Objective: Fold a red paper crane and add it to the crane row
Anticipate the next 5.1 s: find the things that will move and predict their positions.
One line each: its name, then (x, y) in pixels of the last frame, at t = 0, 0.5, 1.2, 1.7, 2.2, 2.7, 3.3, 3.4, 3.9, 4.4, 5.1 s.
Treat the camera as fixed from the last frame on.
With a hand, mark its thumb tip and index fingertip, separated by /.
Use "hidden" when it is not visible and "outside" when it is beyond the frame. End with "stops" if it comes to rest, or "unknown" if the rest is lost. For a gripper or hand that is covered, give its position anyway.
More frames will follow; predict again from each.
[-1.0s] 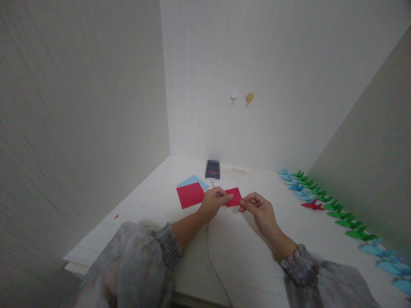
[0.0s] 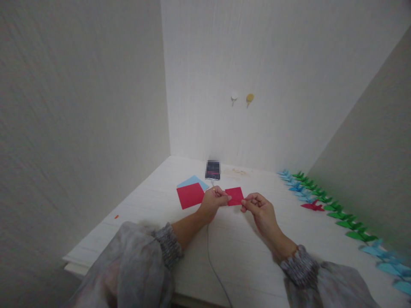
folded red origami paper: (234, 196) (231, 199) (233, 197) (228, 199) (232, 207) (232, 202) (233, 206) stops
left hand: (231, 197)/(224, 196) (236, 200)/(223, 191) (232, 195)/(222, 190) (229, 194)/(220, 189) (234, 204)/(227, 195) (235, 204)/(234, 197) (235, 206)/(237, 200) (235, 209)/(238, 202) (237, 212)/(233, 201) (238, 212)/(236, 204) (238, 213)/(235, 204)
right hand: (244, 200)/(246, 200) (239, 203)/(242, 202) (242, 201)/(245, 199) (242, 202)/(241, 194) (240, 210)/(239, 206) (240, 205)/(240, 205) (240, 209)/(238, 210) (239, 209)/(238, 213) (239, 202)/(240, 209) stops

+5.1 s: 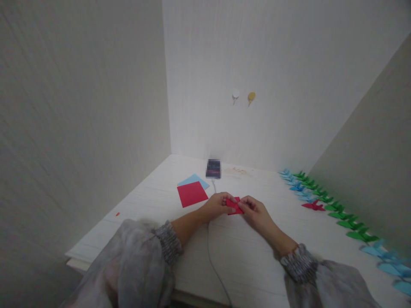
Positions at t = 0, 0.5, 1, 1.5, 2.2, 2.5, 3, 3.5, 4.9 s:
right hand: (238, 203)/(240, 207) (237, 203)/(242, 209) (238, 204)/(241, 207) (238, 204)/(240, 201) (237, 204)/(240, 199) (238, 203)/(241, 198) (242, 202)/(244, 196) (240, 202)/(242, 197) (240, 198)/(238, 199)

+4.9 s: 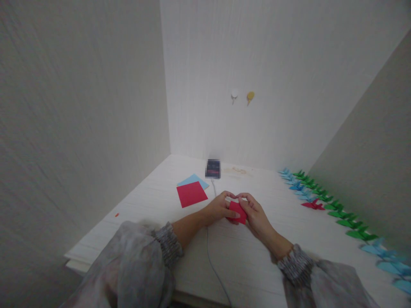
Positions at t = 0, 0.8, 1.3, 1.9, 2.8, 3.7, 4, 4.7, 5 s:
folded red origami paper: (238, 212) (233, 205) (233, 208) (236, 200) (235, 200) (237, 200) (237, 200) (238, 202) (237, 206)
left hand: (240, 215)/(234, 199) (236, 208)/(229, 195) (236, 209)/(231, 203) (234, 202)/(232, 198) (233, 202)/(227, 189) (234, 205)/(232, 191) (234, 203)/(231, 191) (235, 204)/(235, 201) (232, 194)/(236, 200)
right hand: (241, 198)/(238, 199) (242, 199)/(240, 195) (236, 203)/(236, 209) (239, 202)/(236, 201) (239, 210)/(234, 208) (241, 200)/(242, 204) (240, 201)/(241, 204) (244, 202)/(240, 194) (240, 201)/(241, 205)

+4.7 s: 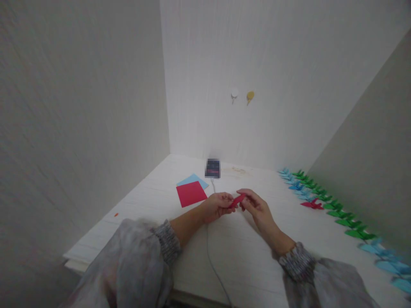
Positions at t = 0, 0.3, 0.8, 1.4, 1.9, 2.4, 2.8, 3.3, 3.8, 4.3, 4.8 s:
folded red origami paper: (237, 201) (237, 204) (234, 206) (234, 205) (235, 209) (233, 210) (233, 210) (232, 217) (231, 210) (232, 212) (234, 204)
left hand: (235, 202)/(234, 199) (231, 192)/(235, 199) (233, 200)/(230, 198) (233, 200)/(232, 196) (235, 203)/(234, 200) (235, 203)/(231, 197) (234, 204)/(226, 192) (235, 210)/(228, 199) (232, 204)/(224, 194) (234, 207)/(224, 195) (236, 208)/(234, 197)
right hand: (243, 201)/(239, 193) (239, 200)/(240, 203) (237, 202)/(235, 201) (240, 202)/(237, 198) (239, 203)/(238, 201) (237, 202)/(234, 202) (236, 202)/(235, 207) (233, 206)/(235, 212) (234, 201)/(232, 209) (234, 203)/(234, 210) (239, 197)/(236, 196)

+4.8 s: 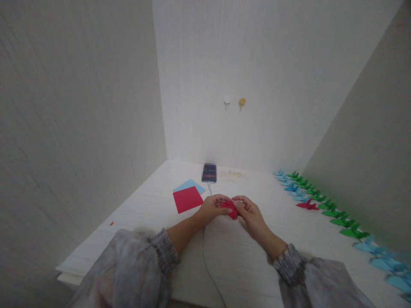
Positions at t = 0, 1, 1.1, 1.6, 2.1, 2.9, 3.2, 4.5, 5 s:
left hand: (233, 212)/(231, 201) (228, 202)/(226, 198) (229, 204)/(228, 201) (229, 207)/(229, 199) (224, 205)/(229, 198) (224, 205)/(229, 202) (233, 206)/(233, 207) (232, 224)/(232, 201) (232, 214)/(229, 204)
right hand: (236, 202)/(233, 200) (233, 209)/(233, 205) (233, 208)/(233, 204) (238, 203)/(234, 199) (233, 214)/(231, 202) (232, 213)/(228, 209) (235, 210)/(229, 211) (233, 214)/(227, 212) (233, 209)/(232, 212)

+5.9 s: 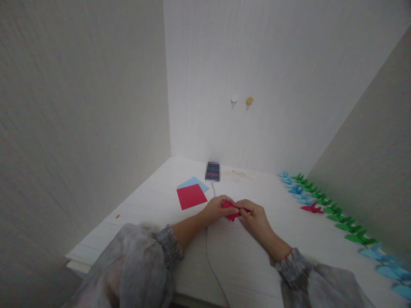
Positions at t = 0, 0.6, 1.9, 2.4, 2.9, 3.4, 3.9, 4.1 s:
left hand: (236, 211)/(234, 206) (233, 206)/(233, 201) (230, 202)/(231, 200) (228, 201)/(230, 199) (229, 202)/(229, 195) (231, 207)/(234, 198) stops
right hand: (241, 209)/(233, 208) (236, 205)/(234, 205) (237, 203)/(234, 204) (239, 204)/(235, 203) (238, 203)/(240, 197) (237, 205)/(234, 208) stops

